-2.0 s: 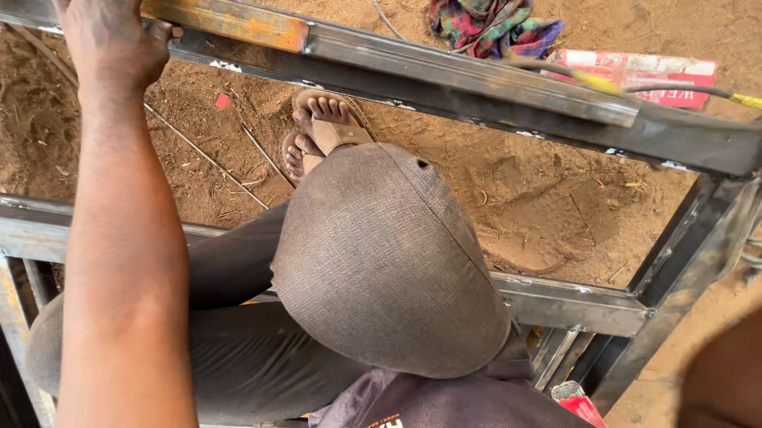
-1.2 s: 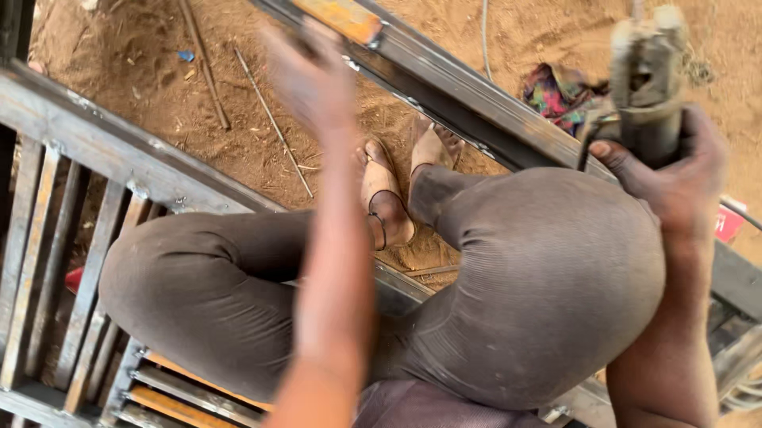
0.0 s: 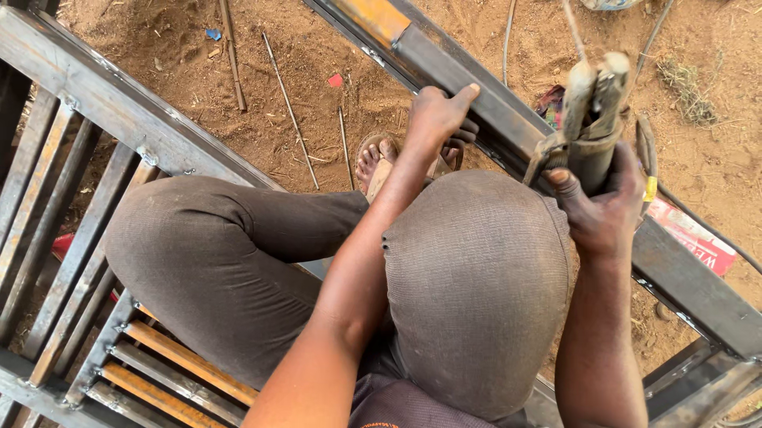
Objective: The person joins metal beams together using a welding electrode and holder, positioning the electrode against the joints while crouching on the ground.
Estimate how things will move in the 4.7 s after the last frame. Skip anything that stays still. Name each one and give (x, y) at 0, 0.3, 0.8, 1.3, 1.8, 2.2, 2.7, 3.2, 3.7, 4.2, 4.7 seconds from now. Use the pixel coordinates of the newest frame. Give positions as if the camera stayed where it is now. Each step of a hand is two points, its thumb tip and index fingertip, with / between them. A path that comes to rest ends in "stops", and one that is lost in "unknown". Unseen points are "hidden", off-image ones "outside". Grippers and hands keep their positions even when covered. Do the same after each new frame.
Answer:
welding electrode holder with rod: (592, 128) (551, 137) (538, 109) (517, 103) (515, 105) (513, 112) (518, 108) (519, 99) (514, 101) (515, 95) (493, 92)
orange and grey square metal tube: (429, 59) (423, 54) (425, 49) (429, 43) (426, 40) (428, 44) (428, 42) (421, 40) (410, 38) (401, 38) (396, 8)
left hand: (476, 87)/(469, 115) (473, 84)/(469, 111) (478, 83)/(474, 111) (479, 84)/(478, 109) (480, 81)/(477, 108) (477, 84)/(475, 109) (479, 85)/(479, 107) (480, 77)/(475, 104) (475, 82)/(462, 100) (463, 72)/(454, 95) (450, 94)/(449, 116)
right hand: (551, 175)/(583, 136) (522, 178)/(558, 132) (519, 159)/(537, 110) (510, 141)/(522, 110) (522, 143)/(529, 125) (511, 144)/(519, 112) (516, 145)/(521, 113) (517, 140)/(521, 109) (513, 139)/(523, 101) (512, 137)/(522, 97) (492, 133)/(507, 102)

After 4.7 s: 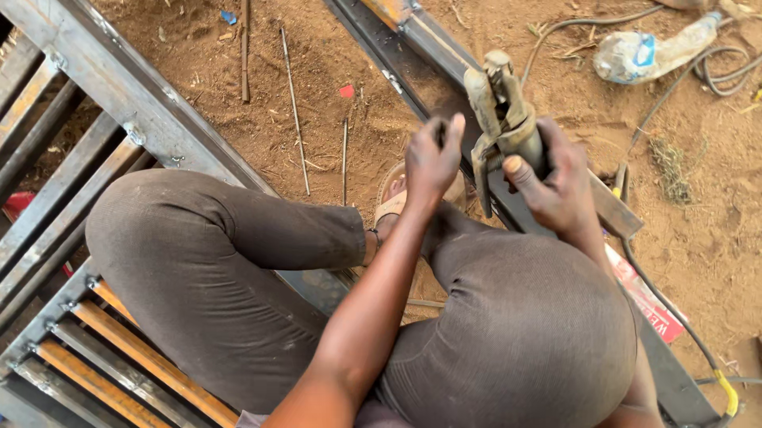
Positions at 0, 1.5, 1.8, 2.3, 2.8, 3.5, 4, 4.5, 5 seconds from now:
welding electrode holder with rod: (506, 121) (493, 114) (492, 112) (490, 110) (489, 114) (489, 111) (490, 108) stops
left hand: (460, 114)/(454, 134) (482, 173)/(475, 169) (481, 170)/(476, 165) (479, 170)/(473, 166) (477, 170)/(474, 167) (478, 168)/(471, 162) (477, 167)/(470, 169) (476, 166)/(468, 161) (476, 165)/(468, 158)
right hand: (500, 161)/(517, 133) (488, 150)/(505, 121) (493, 150)/(505, 120) (489, 146)/(505, 105) (484, 150)/(500, 122) (488, 147)/(502, 117) (486, 145)/(504, 112) (484, 142)/(502, 110) (487, 141)/(504, 104)

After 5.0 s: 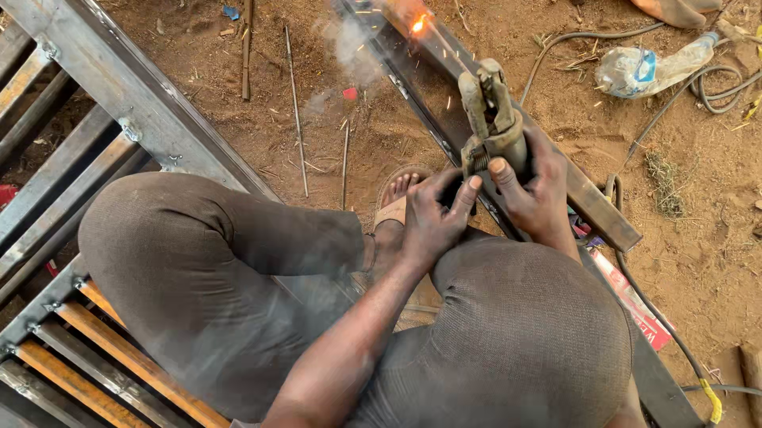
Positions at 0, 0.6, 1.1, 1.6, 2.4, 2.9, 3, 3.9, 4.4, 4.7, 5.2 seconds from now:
welding electrode holder with rod: (494, 125) (493, 124) (498, 125) (492, 121) (497, 123) (497, 119) (495, 119) (497, 119) (630, 149) (667, 164) (633, 157)
orange and grey square metal tube: (445, 46) (445, 46) (445, 46) (445, 46) (445, 46) (445, 46) (445, 46) (445, 46) (445, 46) (437, 57) (439, 63)
left hand: (478, 182)/(469, 175) (475, 182)/(467, 174) (480, 180)/(473, 170) (477, 178)/(469, 176) (479, 178)/(473, 179) (478, 179)/(471, 180) (478, 176)/(471, 178) (476, 176)/(472, 173) (503, 160)/(517, 116) (509, 136)/(526, 130) (516, 164)/(544, 127)
right hand: (489, 159)/(506, 124) (485, 157)/(502, 123) (490, 159)/(510, 119) (484, 155)/(504, 117) (489, 156)/(509, 121) (488, 156)/(510, 121) (490, 155)/(512, 121) (487, 151)/(510, 135) (594, 181)/(617, 146) (637, 199)/(671, 158) (598, 194)/(618, 173)

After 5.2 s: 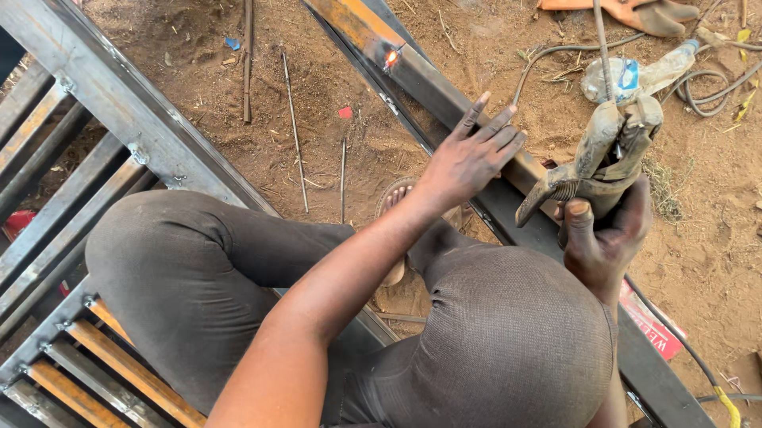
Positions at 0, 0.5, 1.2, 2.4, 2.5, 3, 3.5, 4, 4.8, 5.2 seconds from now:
welding electrode holder with rod: (610, 164) (602, 166) (447, 141) (454, 126) (457, 127) (454, 126) (455, 126) (447, 129) (446, 127) (445, 134)
orange and grey square metal tube: (417, 76) (399, 84) (392, 73) stops
left hand: (501, 171)/(526, 134) (494, 151)/(517, 149) (441, 200)/(441, 183) (440, 192)/(437, 176) (441, 192)/(436, 173) (439, 189)/(435, 172) (440, 191)/(436, 176) (438, 192)/(433, 176) (433, 192)/(431, 176) (434, 196)/(429, 182)
right hand: (576, 202)/(598, 179) (572, 208)/(592, 181) (457, 174)/(468, 141) (463, 158)/(471, 132) (463, 158)/(473, 132) (466, 158)/(469, 138) (462, 157)/(471, 123) (456, 158)/(465, 127) (456, 159)/(464, 133) (451, 164)/(458, 140)

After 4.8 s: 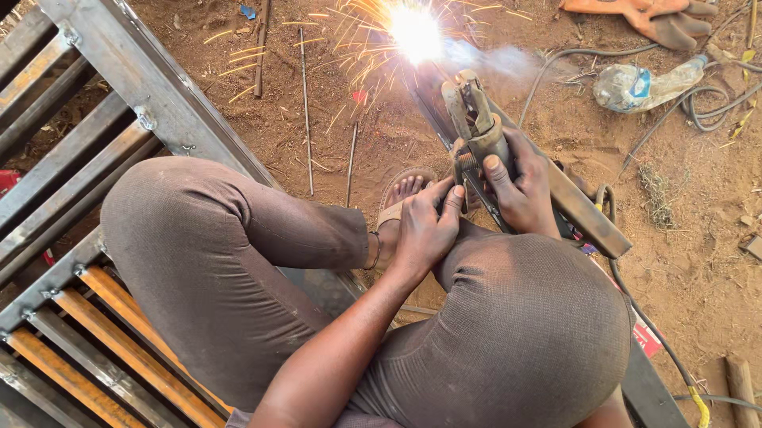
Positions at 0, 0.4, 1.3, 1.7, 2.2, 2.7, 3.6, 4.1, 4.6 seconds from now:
welding electrode holder with rod: (476, 127) (475, 134) (478, 136) (470, 132) (473, 132) (470, 131) (473, 134) (468, 135) (511, 137)
left hand: (459, 189)/(455, 175) (459, 194)/(452, 181) (459, 193)/(449, 180) (456, 193)/(453, 182) (457, 192)/(452, 180) (457, 192)/(453, 180) (458, 195)/(453, 184) (456, 193)/(450, 182) (464, 183)/(464, 161)
right hand: (485, 158)/(492, 135) (481, 162)/(487, 141) (484, 163)/(492, 133) (479, 158)/(483, 132) (480, 159)/(488, 133) (477, 159)/(482, 135) (483, 162)/(486, 134) (474, 162)/(476, 140) (514, 167)/(517, 149)

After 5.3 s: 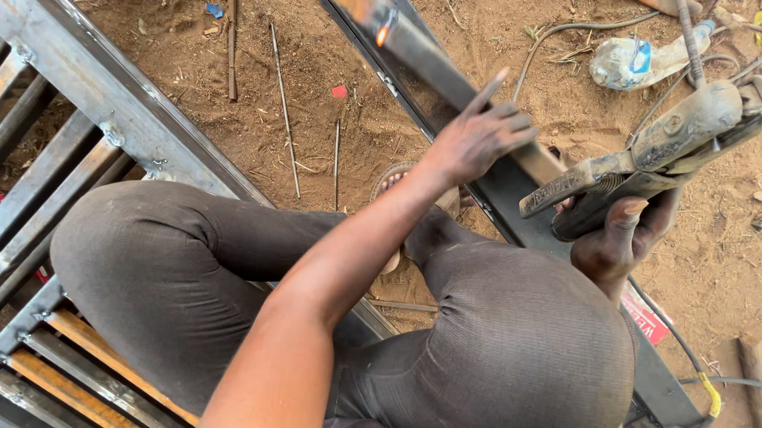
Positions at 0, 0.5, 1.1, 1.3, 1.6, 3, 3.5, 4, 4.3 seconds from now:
welding electrode holder with rod: (649, 160) (626, 157) (527, 143) (491, 127) (496, 78) (468, 90) stops
left hand: (501, 136)/(532, 133) (502, 150)/(532, 116) (482, 162)/(512, 130) (434, 174)/(440, 157) (451, 175)/(450, 146) (436, 170)/(433, 146) (436, 167)/(434, 145) (434, 166)/(431, 145) (433, 169)/(437, 143)
right hand: (633, 212)/(658, 157) (606, 202)/(625, 149) (531, 185)/(535, 155) (495, 162)/(505, 134) (503, 103)/(487, 88) (468, 124)/(475, 99) (471, 124)/(476, 95) (473, 122)/(478, 102) (471, 121)/(467, 105)

